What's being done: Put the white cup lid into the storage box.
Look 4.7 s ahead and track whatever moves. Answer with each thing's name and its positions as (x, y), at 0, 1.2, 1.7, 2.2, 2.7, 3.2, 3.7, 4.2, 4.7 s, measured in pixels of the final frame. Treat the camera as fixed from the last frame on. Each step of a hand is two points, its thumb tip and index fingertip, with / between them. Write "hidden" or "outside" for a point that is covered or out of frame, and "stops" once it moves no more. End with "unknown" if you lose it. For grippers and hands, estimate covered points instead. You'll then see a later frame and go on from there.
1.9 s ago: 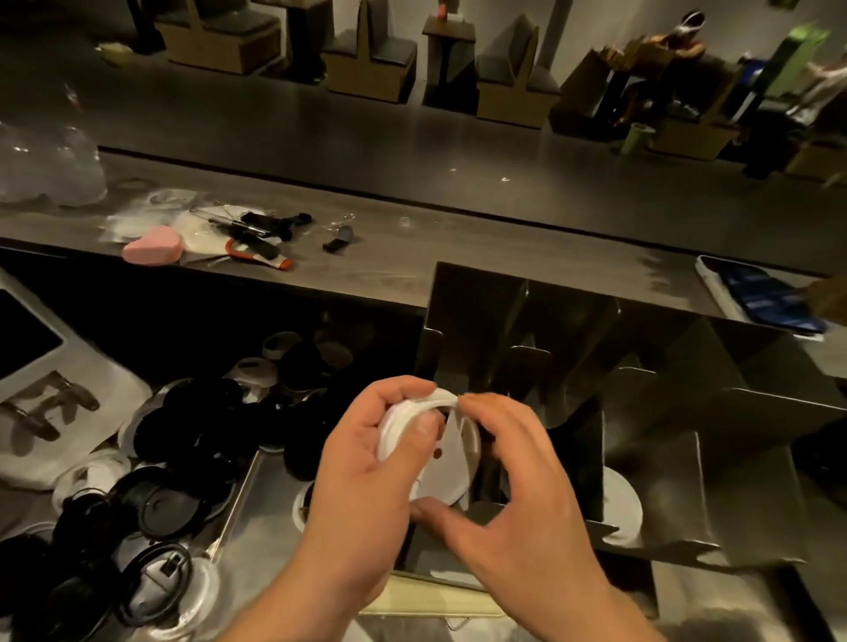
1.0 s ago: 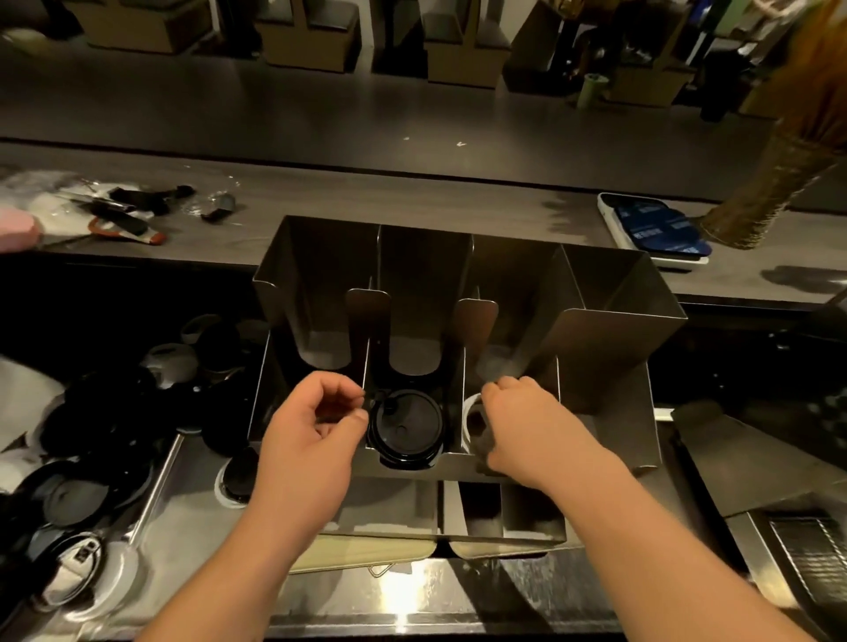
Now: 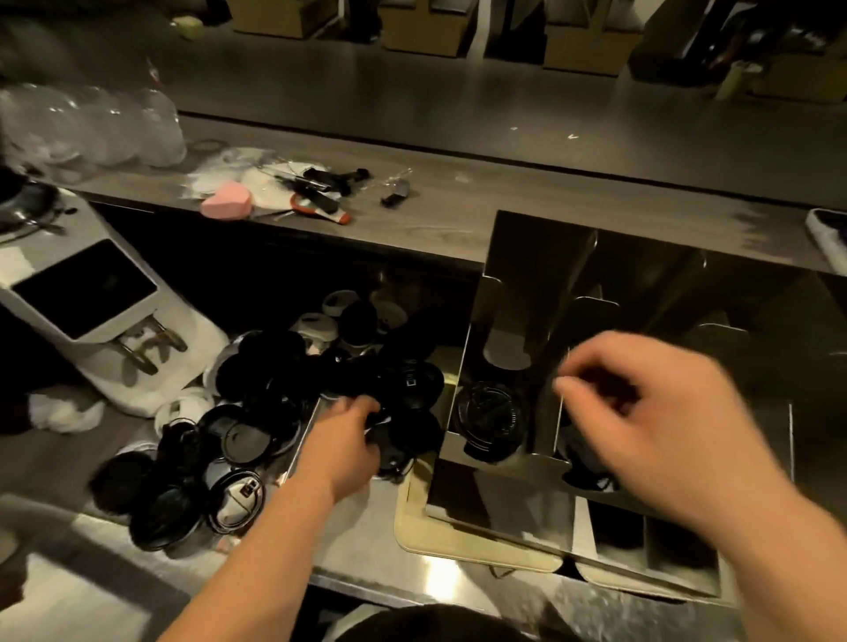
black cup lid: hidden (386, 456) (324, 442) (358, 439) (645, 397) (592, 412) (479, 408) (479, 401) hidden
white cup lid: hidden hidden (371, 469) (439, 465) (567, 459) (489, 434) (376, 398) (375, 379) (749, 444)
black cup lid: hidden hidden (358, 469) (411, 461) (495, 449) (428, 441) (347, 430) (364, 418) (579, 423)
left hand: (372, 445)/(376, 409) (385, 495)/(373, 456) (384, 493)/(369, 482) (396, 503)/(404, 453) (535, 515)/(529, 400) (467, 438)/(438, 366) (333, 373)/(396, 337) (341, 357)/(408, 324) (615, 382)/(623, 363)
right hand: (553, 390)/(550, 384) (411, 486)/(409, 494) (406, 502)/(402, 482) (337, 527)/(374, 441) (650, 439)/(700, 383) (589, 464)/(614, 405) (479, 427)/(489, 377) (486, 419)/(485, 376) (633, 491)/(651, 332)

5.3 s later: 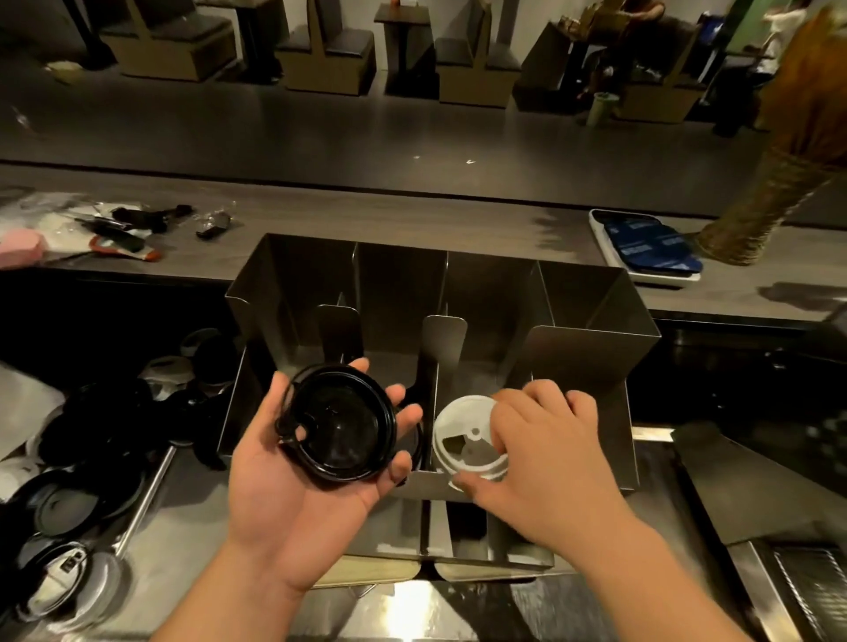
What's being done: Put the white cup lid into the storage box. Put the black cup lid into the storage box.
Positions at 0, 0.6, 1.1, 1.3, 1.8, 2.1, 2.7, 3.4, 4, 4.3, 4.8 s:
white cup lid: (470, 437) (454, 446) (452, 442) (453, 444) (458, 453) stops
black cup lid: (339, 422) (317, 414) (315, 405) (311, 408) (335, 415) (362, 399) (369, 419) (363, 439) (371, 440) (377, 440) (387, 440)
black cup lid: hidden hidden hidden hidden hidden hidden hidden hidden hidden (174, 442) (222, 436)
left hand: (291, 370)/(375, 363) (261, 370)/(346, 355) (277, 392)/(335, 350) (270, 394)/(329, 349) (297, 385)/(356, 370) (299, 372)/(362, 364) (345, 369)/(356, 360) (298, 395)/(296, 390) (177, 415)/(167, 409) (142, 452)/(137, 432) (205, 484)/(236, 427)
right hand: (453, 483)/(493, 455) (479, 468)/(467, 417) (478, 460)/(472, 412) (484, 459)/(473, 407) (425, 378)/(421, 360) (405, 380)/(393, 384) (379, 416)/(359, 382) (363, 454)/(365, 403) (356, 454)/(358, 397) (242, 398)/(241, 397) (232, 503)/(240, 464)

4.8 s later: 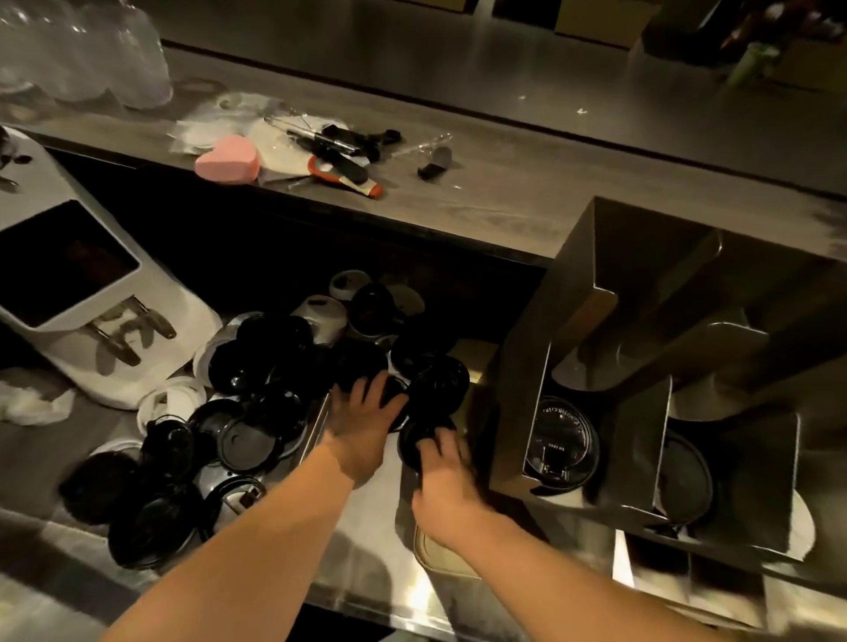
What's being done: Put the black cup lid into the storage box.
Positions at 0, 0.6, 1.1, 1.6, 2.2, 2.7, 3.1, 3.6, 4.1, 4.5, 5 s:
black cup lid: (421, 443) (414, 422) (409, 447) (415, 447) (794, 321) (777, 381) (778, 385) outside (544, 438) (556, 451) (628, 534)
black cup lid: (386, 397) (365, 427) (356, 437) (321, 453) (742, 486) (640, 442) (609, 423) (488, 394) (462, 412) (517, 450) (607, 398)
black cup lid: hidden (329, 438) (311, 450) (299, 444) (764, 613) (609, 517) (587, 499) (478, 469) (452, 487) (507, 532) (541, 544)
left hand: (371, 446)/(402, 391) (359, 497)/(368, 448) (343, 478)/(345, 447) (336, 430)/(332, 395) outside/(695, 361) (601, 406)/(665, 407) (587, 375)/(653, 381) (419, 377)/(482, 333) (396, 392)/(467, 348) (506, 449)/(525, 381) (571, 469)/(566, 462)
right hand: (422, 483)/(421, 438) (399, 484)/(402, 445) (400, 494)/(399, 472) (410, 469)/(431, 474) outside/(829, 359) outside (750, 455)/(815, 299) outside (557, 469)/(554, 407) (564, 446)/(540, 397) (697, 393)/(649, 365)

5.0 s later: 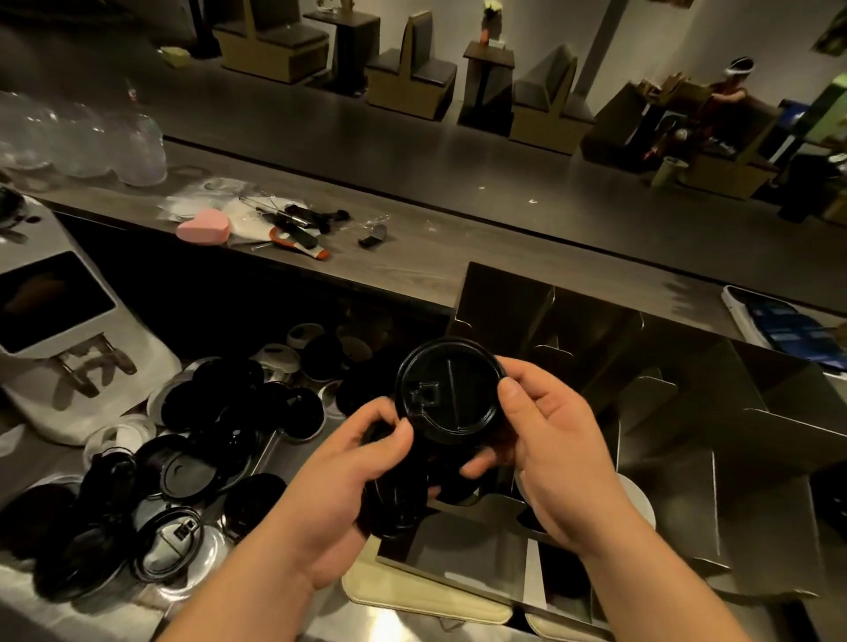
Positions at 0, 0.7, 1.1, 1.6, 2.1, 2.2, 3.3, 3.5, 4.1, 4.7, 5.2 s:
black cup lid: (450, 390) (451, 418) (448, 411) (442, 454) hidden hidden hidden hidden hidden hidden hidden
black cup lid: (394, 490) (392, 482) (388, 473) (356, 438) (411, 466) (423, 462) (447, 449) (451, 450) (453, 441) stops
black cup lid: hidden hidden hidden hidden hidden hidden hidden hidden (358, 443) (557, 380) (567, 447)
black cup lid: (253, 506) (253, 506) (253, 506) (253, 506) (253, 506) (253, 506) (254, 494) (253, 495) (327, 446) (419, 455) (445, 425)
left hand: (415, 433)/(420, 436) (437, 440)/(419, 455) (432, 430)/(428, 438) (297, 372)/(380, 370) (373, 368)/(457, 405) (375, 364)/(460, 404) (255, 534)/(284, 460) (254, 540)/(277, 471) (331, 429)/(369, 393) (375, 393)/(446, 392) (456, 456)/(457, 390)
right hand: (499, 382)/(470, 365) (434, 459)/(434, 362) (451, 442)/(451, 368) (448, 465)/(425, 406) (414, 539)/(398, 440) (422, 524)/(406, 436) (436, 465)/(428, 402) (439, 455)/(433, 413) (382, 524)/(390, 402) (541, 434)/(582, 350) (531, 451)/(575, 421)

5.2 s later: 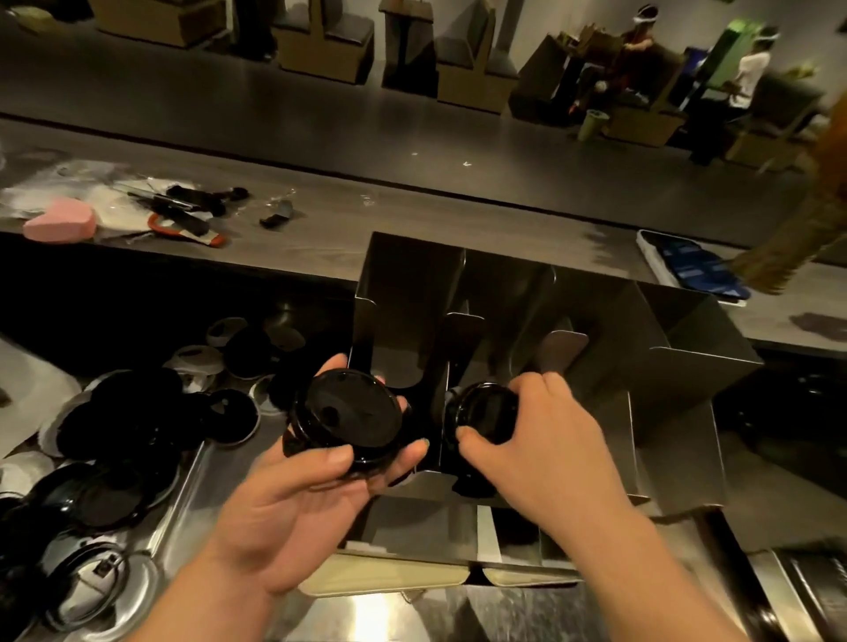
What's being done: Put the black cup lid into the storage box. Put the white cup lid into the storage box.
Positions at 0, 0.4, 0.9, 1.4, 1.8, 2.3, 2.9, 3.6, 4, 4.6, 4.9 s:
black cup lid: (484, 417) (463, 429) (464, 437) (464, 437) hidden hidden hidden hidden hidden hidden hidden
black cup lid: (348, 417) (335, 417) (346, 425) (358, 493) (429, 368) (477, 429) (472, 437) (480, 443) stops
white cup lid: (272, 475) (272, 475) (272, 475) (272, 475) (272, 475) (272, 475) (272, 475) (175, 513) (52, 554) (89, 544) (111, 537)
white cup lid: (132, 596) (132, 596) (132, 596) (132, 596) (132, 596) (132, 596) (132, 596) (132, 596) (132, 596) (163, 548) (146, 511)
black cup lid: (87, 584) (87, 584) (87, 584) (87, 584) (87, 584) (87, 584) (87, 584) (87, 584) (99, 566) (119, 538) (132, 520)
left hand: (359, 450)/(368, 374) (356, 469)/(353, 364) (376, 499)/(379, 381) (337, 504)/(397, 473) (234, 435)/(229, 444) (265, 428)/(265, 427) (261, 446)/(262, 431) (244, 525)/(234, 481) (151, 576)/(78, 556) (196, 569)/(148, 551) (179, 534)/(141, 510)
right hand: (454, 425)/(497, 386) (437, 413)/(485, 409) (460, 393)/(464, 365) (377, 559)/(353, 434) (404, 416)/(442, 323) (458, 443)/(475, 378) (457, 451)/(470, 416) (381, 462)/(385, 465) (267, 532)/(266, 539) (254, 534)/(255, 542) (252, 518)/(246, 514)

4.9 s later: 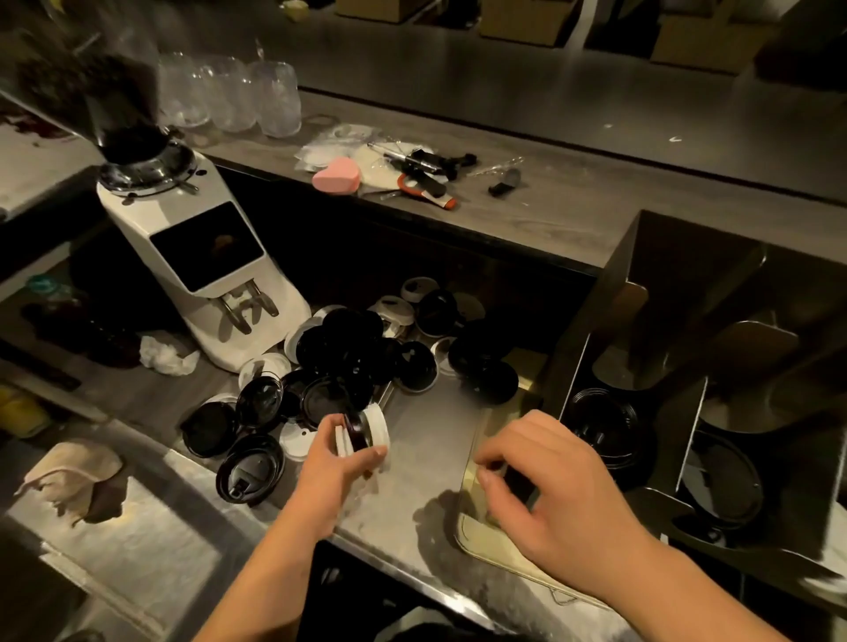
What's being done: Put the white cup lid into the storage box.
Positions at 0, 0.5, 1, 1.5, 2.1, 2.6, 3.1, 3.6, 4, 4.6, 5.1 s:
white cup lid: (344, 439) (488, 479) outside outside outside outside outside outside outside outside outside
white cup lid: (375, 429) (661, 455) outside outside outside outside hidden hidden hidden hidden hidden
black cup lid: (357, 432) (529, 395) outside outside outside outside outside outside outside (672, 436) (603, 416)
left hand: (389, 456)/(361, 425) (550, 453)/(533, 369) outside outside/(823, 416) outside/(840, 398) outside outside/(750, 326) outside/(754, 371) outside/(841, 389) (504, 382)/(526, 383) (411, 386)/(407, 375)
right hand: (479, 471)/(476, 466) (534, 514)/(619, 371) outside (841, 553)/outside outside outside outside outside (815, 577)/outside (628, 452)/(609, 365) (588, 447)/(570, 363)

